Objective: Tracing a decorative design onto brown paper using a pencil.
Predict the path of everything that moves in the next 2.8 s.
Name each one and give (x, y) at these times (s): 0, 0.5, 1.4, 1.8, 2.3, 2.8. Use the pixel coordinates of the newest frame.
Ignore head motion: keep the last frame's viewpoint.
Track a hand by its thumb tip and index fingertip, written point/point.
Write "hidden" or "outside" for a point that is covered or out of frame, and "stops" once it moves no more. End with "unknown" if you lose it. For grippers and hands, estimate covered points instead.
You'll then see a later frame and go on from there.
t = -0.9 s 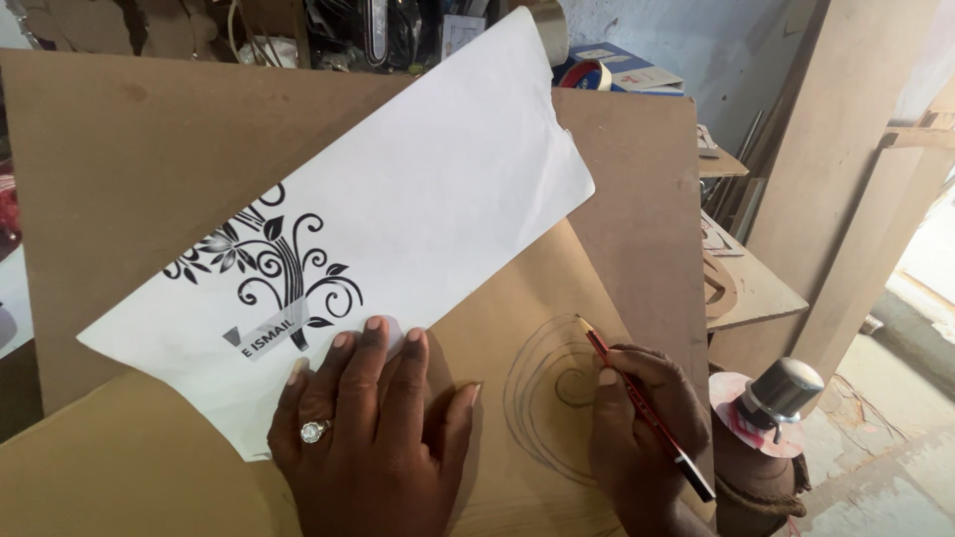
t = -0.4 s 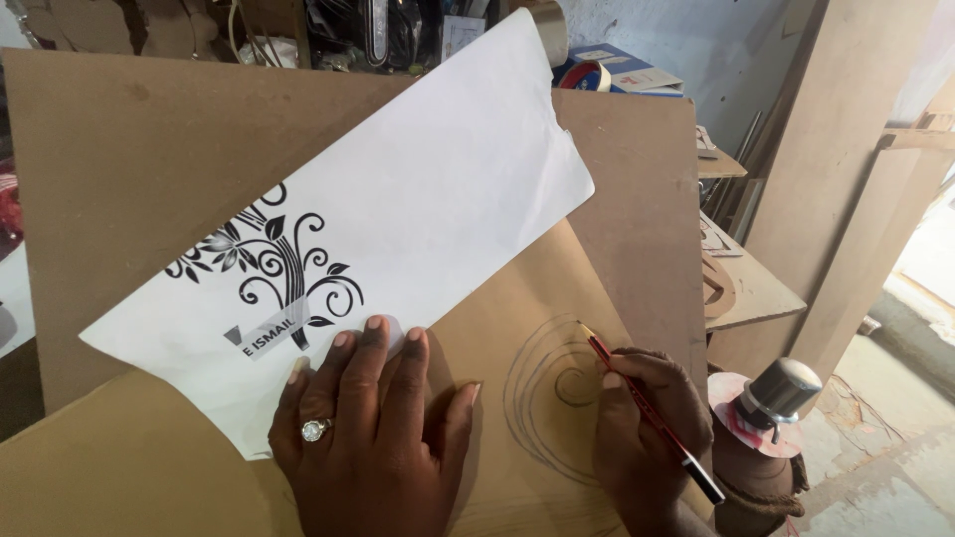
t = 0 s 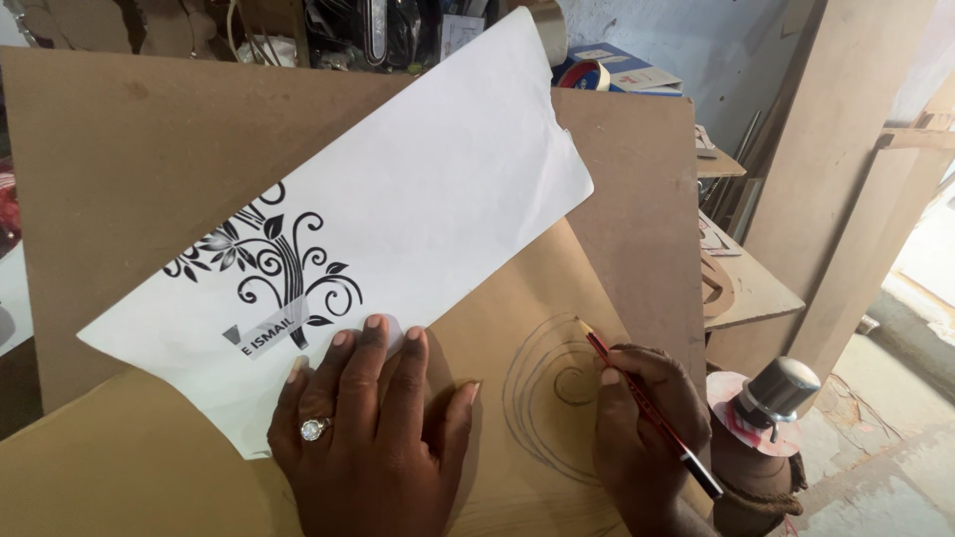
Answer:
red and black pencil: (648, 407) (642, 404) (649, 413) (639, 418) (606, 496) (618, 467)
white paper with black tree design: (366, 230) (366, 230) (366, 230) (366, 230) (439, 296) (429, 345)
large brown paper sheet: (448, 440) (448, 440) (448, 440) (448, 440) (336, 507) (352, 492)
left hand: (468, 386)/(408, 339) (467, 387)/(407, 340) (469, 391)/(411, 342) (467, 409)/(411, 360) (503, 430)/(454, 375) (490, 476)/(437, 411)
right hand: (615, 375)/(616, 361) (607, 369)/(613, 356) (612, 378)/(618, 362) (608, 392)/(606, 369) (567, 498)/(579, 456) (576, 486)/(603, 422)

